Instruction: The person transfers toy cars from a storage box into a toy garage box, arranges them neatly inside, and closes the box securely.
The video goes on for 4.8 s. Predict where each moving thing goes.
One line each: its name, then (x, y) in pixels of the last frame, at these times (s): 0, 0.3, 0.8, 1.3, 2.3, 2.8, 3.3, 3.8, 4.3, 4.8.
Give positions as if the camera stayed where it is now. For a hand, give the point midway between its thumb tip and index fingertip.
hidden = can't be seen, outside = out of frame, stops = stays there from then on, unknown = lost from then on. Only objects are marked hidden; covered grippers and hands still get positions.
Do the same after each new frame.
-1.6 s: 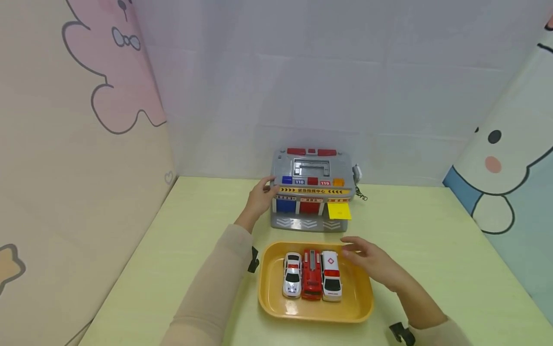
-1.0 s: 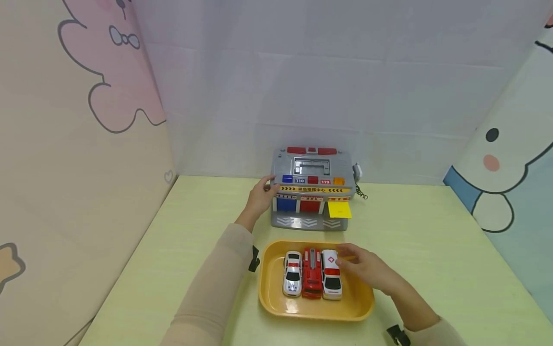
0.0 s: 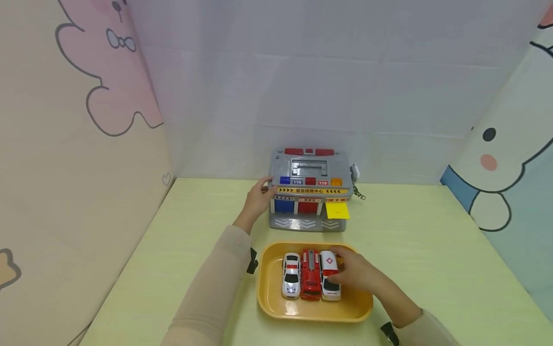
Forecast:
white toy ambulance: (330, 275) (330, 275) (329, 276) (329, 277) (330, 275) (330, 274) (328, 274) (333, 272) (337, 269) (343, 263)
right hand: (326, 265) (326, 266) (326, 267) (326, 268) (328, 267) (328, 265) (326, 264) (328, 263) (332, 259) (340, 252)

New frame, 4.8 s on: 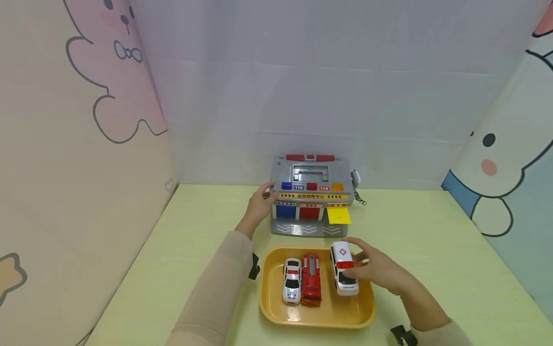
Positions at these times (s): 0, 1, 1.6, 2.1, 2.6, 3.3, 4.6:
white toy ambulance: (345, 268) (358, 254) (362, 248) (364, 244) (365, 239) (361, 233) (344, 236)
right hand: (342, 256) (357, 244) (362, 238) (364, 234) (363, 229) (359, 223) (343, 223)

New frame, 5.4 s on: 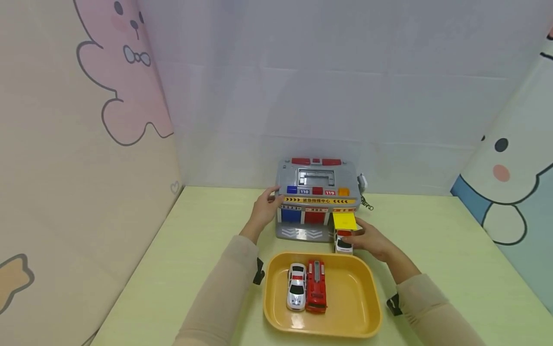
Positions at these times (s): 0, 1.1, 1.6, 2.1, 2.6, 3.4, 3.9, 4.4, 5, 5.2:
right hand: (343, 228) (345, 228) (347, 227) (344, 234) (344, 238) (347, 226) (355, 212) (352, 208) (348, 205) (346, 204)

